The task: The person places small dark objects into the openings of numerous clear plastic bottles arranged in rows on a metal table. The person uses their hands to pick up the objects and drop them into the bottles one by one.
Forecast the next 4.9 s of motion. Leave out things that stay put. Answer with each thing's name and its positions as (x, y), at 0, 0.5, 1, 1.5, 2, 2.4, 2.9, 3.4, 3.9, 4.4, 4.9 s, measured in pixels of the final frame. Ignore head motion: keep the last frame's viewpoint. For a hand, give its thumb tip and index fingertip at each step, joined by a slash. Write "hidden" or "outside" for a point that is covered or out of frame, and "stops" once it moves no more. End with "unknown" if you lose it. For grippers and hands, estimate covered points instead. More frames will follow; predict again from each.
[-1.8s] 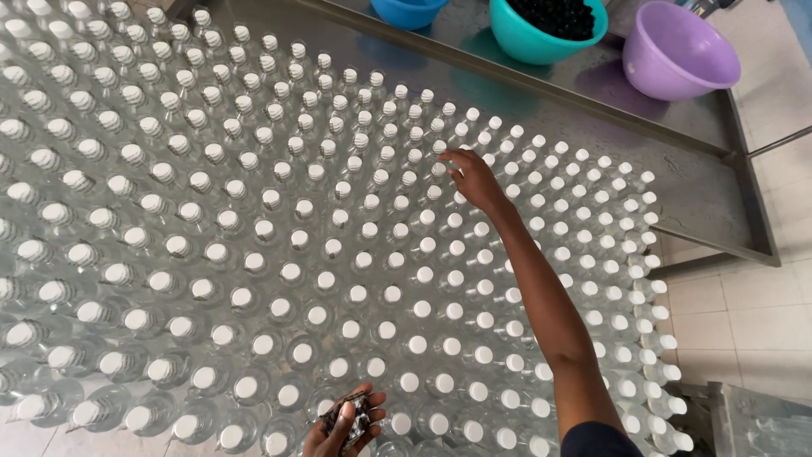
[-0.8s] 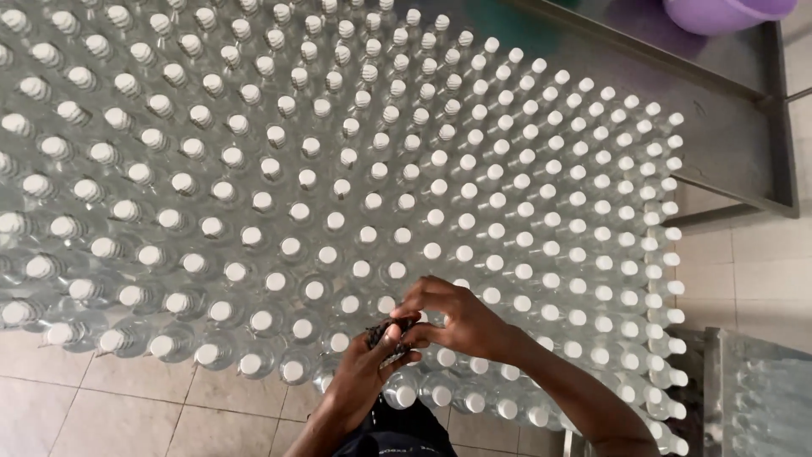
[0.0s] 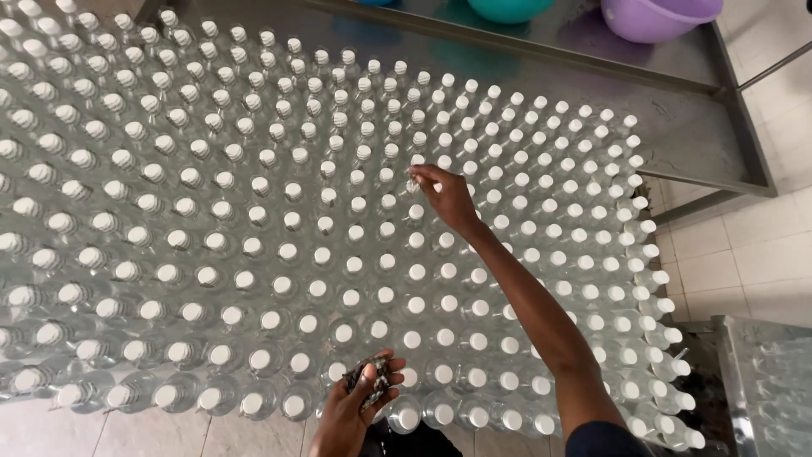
bunch of dark printed plastic seals: (370, 381) (363, 385) (367, 381) (370, 376) (372, 365) (390, 360) (378, 372) (366, 351) (388, 350) (379, 364) (385, 361)
clear printed cap seal: hidden hidden hidden hidden hidden hidden (389, 309) (384, 308) (392, 333) (412, 206) (416, 207)
left hand: (370, 367)/(389, 354) (356, 371)/(376, 359) (359, 368)/(379, 356) (364, 364)/(382, 352) (363, 349)/(386, 337) (391, 349)/(416, 342) (379, 359)/(401, 350) (349, 338)/(382, 329) (389, 347)/(408, 341) (385, 357)/(401, 344) (392, 355)/(408, 342)
right hand: (417, 176)/(408, 170) (424, 174)/(417, 169) (418, 175)/(421, 172) (413, 190)/(416, 185) (421, 198)/(416, 178) (397, 350)/(387, 338) (397, 316)/(387, 303) (392, 298)/(384, 289) (404, 331)/(389, 328) (412, 196)/(403, 191) (419, 202)/(415, 199)

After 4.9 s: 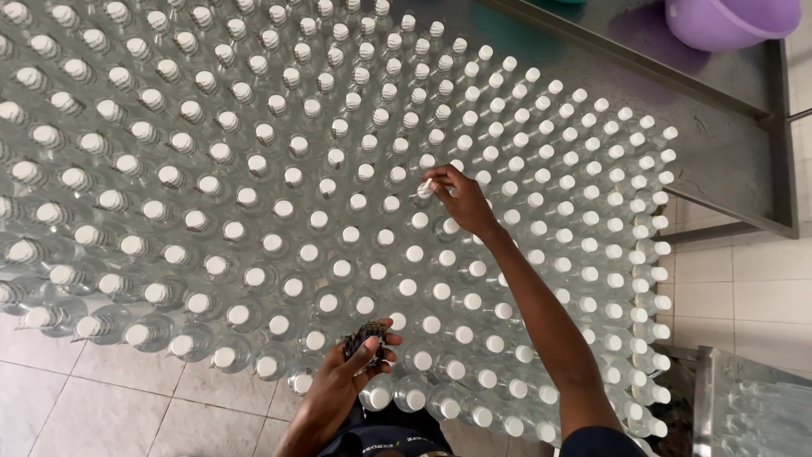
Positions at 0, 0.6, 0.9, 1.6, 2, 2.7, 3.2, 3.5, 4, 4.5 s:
bunch of dark printed plastic seals: (365, 344) (376, 340) (378, 345) (364, 410) (325, 426) (288, 420) (293, 418) (338, 397) (370, 387) (351, 380)
clear printed cap seal: hidden hidden hidden (383, 384) (412, 249) (417, 222) stops
clear printed cap seal: hidden hidden hidden hidden hidden hidden hidden hidden (405, 325) (414, 254)
left hand: (373, 340)/(393, 328) (379, 330)/(396, 317) (368, 331)/(396, 319) (370, 409)/(396, 407) (323, 417)/(353, 398) (283, 412)/(317, 391) (289, 410)/(323, 393) (339, 388)/(370, 386) (375, 377)/(400, 366) (349, 370)/(376, 355)
right hand: (431, 184)/(427, 179) (428, 198)/(422, 184) (427, 199)/(420, 183) (383, 400)/(380, 376) (412, 259)/(409, 243) (414, 230)/(418, 230) (417, 237)/(418, 210) (359, 384)/(359, 357) (409, 326)/(406, 313) (419, 251)/(414, 239)

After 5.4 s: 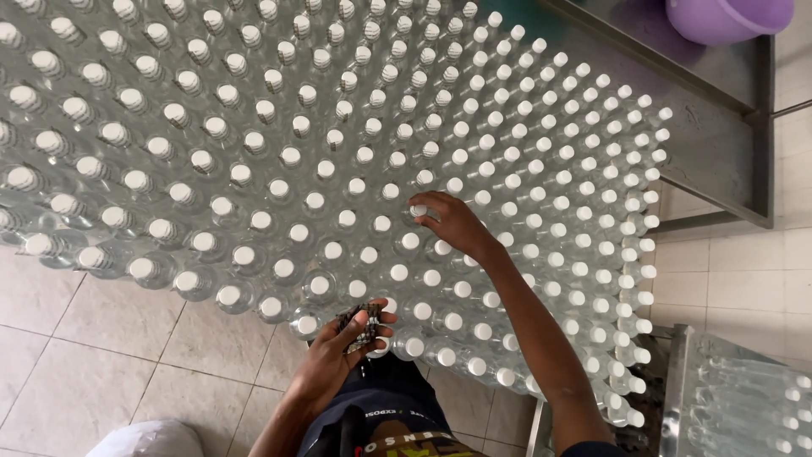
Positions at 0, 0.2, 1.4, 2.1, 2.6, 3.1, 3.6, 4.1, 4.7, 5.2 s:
bunch of dark printed plastic seals: (363, 326) (363, 328) (350, 343) (354, 333) (380, 334) (365, 337) (326, 344) (324, 345) (313, 344) (311, 351)
clear printed cap seal: hidden hidden hidden hidden hidden (408, 289) (395, 273) (395, 275) (394, 275) hidden
left hand: (362, 314)/(385, 305) (364, 314)/(387, 307) (353, 334)/(375, 321) (358, 323)/(379, 312) (393, 330)/(415, 331) (372, 327)/(392, 317) (329, 337)/(351, 322) (327, 335)/(353, 323) (312, 337)/(339, 323) (311, 340)/(336, 323)
right hand: (416, 220)/(410, 205) (418, 224)/(411, 197) (412, 233)/(405, 223) (411, 252)/(409, 235) (399, 329)/(402, 318) (415, 293)/(414, 279) (400, 287)/(398, 271) (398, 285)/(392, 266) (397, 285)/(393, 265) (367, 266)/(353, 246)

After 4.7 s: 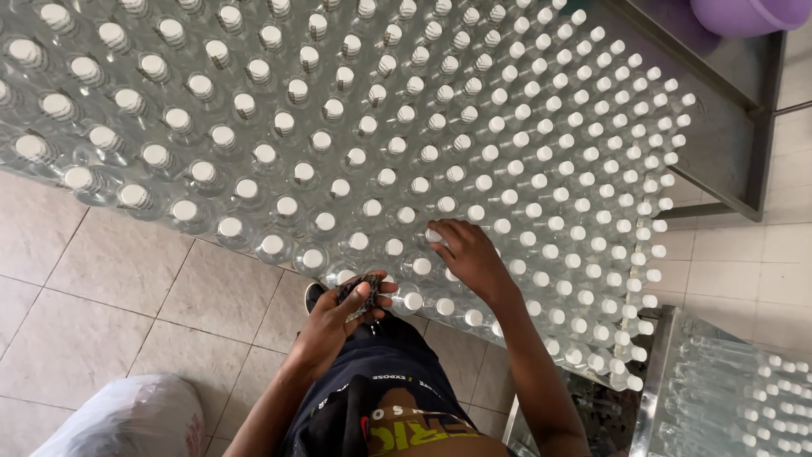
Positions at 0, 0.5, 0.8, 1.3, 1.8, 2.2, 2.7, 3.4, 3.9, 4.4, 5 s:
bunch of dark printed plastic seals: (363, 294) (360, 301) (362, 305) (353, 312) (367, 307) (408, 324) (394, 314) (368, 312) (365, 313) (364, 317) (393, 339)
left hand: (365, 286)/(385, 276) (363, 289)/(382, 276) (366, 293)/(385, 282) (358, 302)/(375, 286) (371, 297)/(391, 285) (421, 320)/(433, 331) (405, 305)/(418, 300) (376, 300)/(392, 293) (367, 300)/(385, 289) (371, 304)/(388, 293) (408, 336)/(420, 334)
right hand: (433, 245)/(430, 227) (408, 224)/(396, 204) (409, 226)/(395, 203) (370, 216)/(351, 198) (401, 278)/(396, 257) (420, 324)/(417, 304) (441, 269)/(443, 257) (425, 280)/(428, 271) (433, 262)/(435, 246) (436, 247)/(428, 226) (417, 339)/(418, 319)

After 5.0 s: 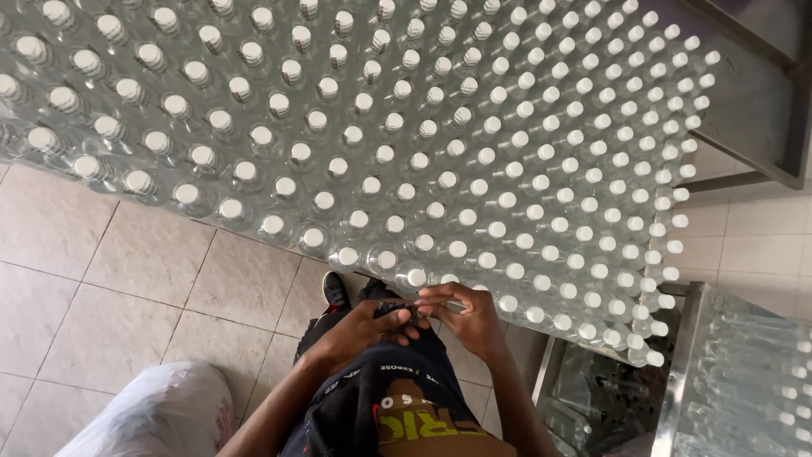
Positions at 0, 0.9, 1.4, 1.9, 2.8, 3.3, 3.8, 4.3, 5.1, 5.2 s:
bunch of dark printed plastic seals: (396, 312) (371, 307) (374, 315) (401, 333) (452, 379) (419, 364) (407, 341) (400, 344) (403, 361) (404, 359)
clear printed cap seal: (416, 302) (417, 276) (419, 278) hidden hidden hidden hidden hidden hidden hidden
clear printed cap seal: hidden hidden hidden hidden (466, 298) (454, 291) (446, 286) (447, 287) hidden hidden
left hand: (410, 308)/(424, 307) (381, 293)/(398, 291) (380, 302)/(397, 296) (407, 324)/(421, 311) (460, 371)/(464, 350) (426, 354)/(436, 334) (413, 331)/(428, 317) (412, 334)/(426, 319) (421, 368)/(431, 369) (419, 365)/(430, 367)
right hand: (420, 311)/(420, 292) (416, 287)/(421, 275) (414, 287)/(412, 269) (442, 308)/(437, 286) (471, 294)/(465, 288) (457, 306)/(461, 296) (449, 295)/(441, 280) (447, 297)/(439, 276) (420, 366)/(416, 346) (424, 359)/(421, 339)

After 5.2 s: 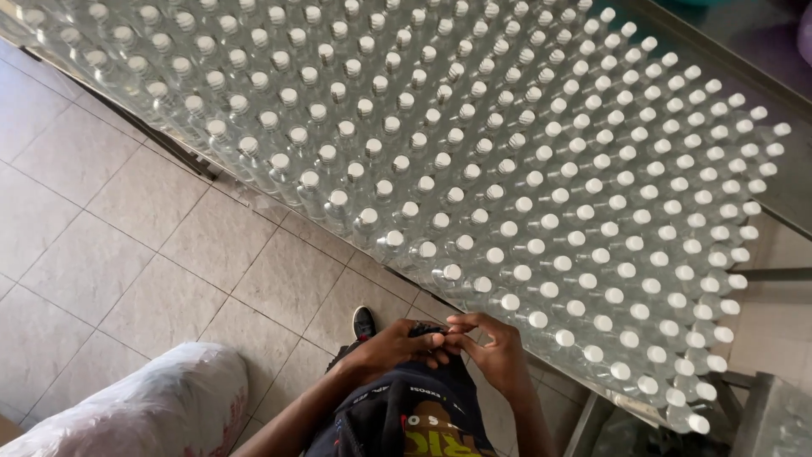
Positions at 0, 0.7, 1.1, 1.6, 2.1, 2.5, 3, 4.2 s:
bunch of dark printed plastic seals: (429, 334) (441, 306) (447, 296) (453, 290) (477, 294) (480, 297) (462, 297) (460, 304)
clear printed cap seal: hidden hidden hidden hidden hidden (522, 255) (512, 227) (507, 228)
left hand: (442, 339)/(452, 350) (453, 298)/(465, 295) (459, 287)/(469, 283) (464, 279)/(474, 278) (495, 296)/(503, 299) (494, 293)/(503, 291) (475, 287)/(486, 285) (477, 298)/(485, 295)
right hand: (447, 339)/(448, 320) (503, 250)/(497, 238) (498, 268)/(500, 258) (493, 265)/(487, 247) (494, 298)/(497, 282) (529, 255)/(526, 243) (512, 239)/(512, 224) (507, 237)/(500, 219)

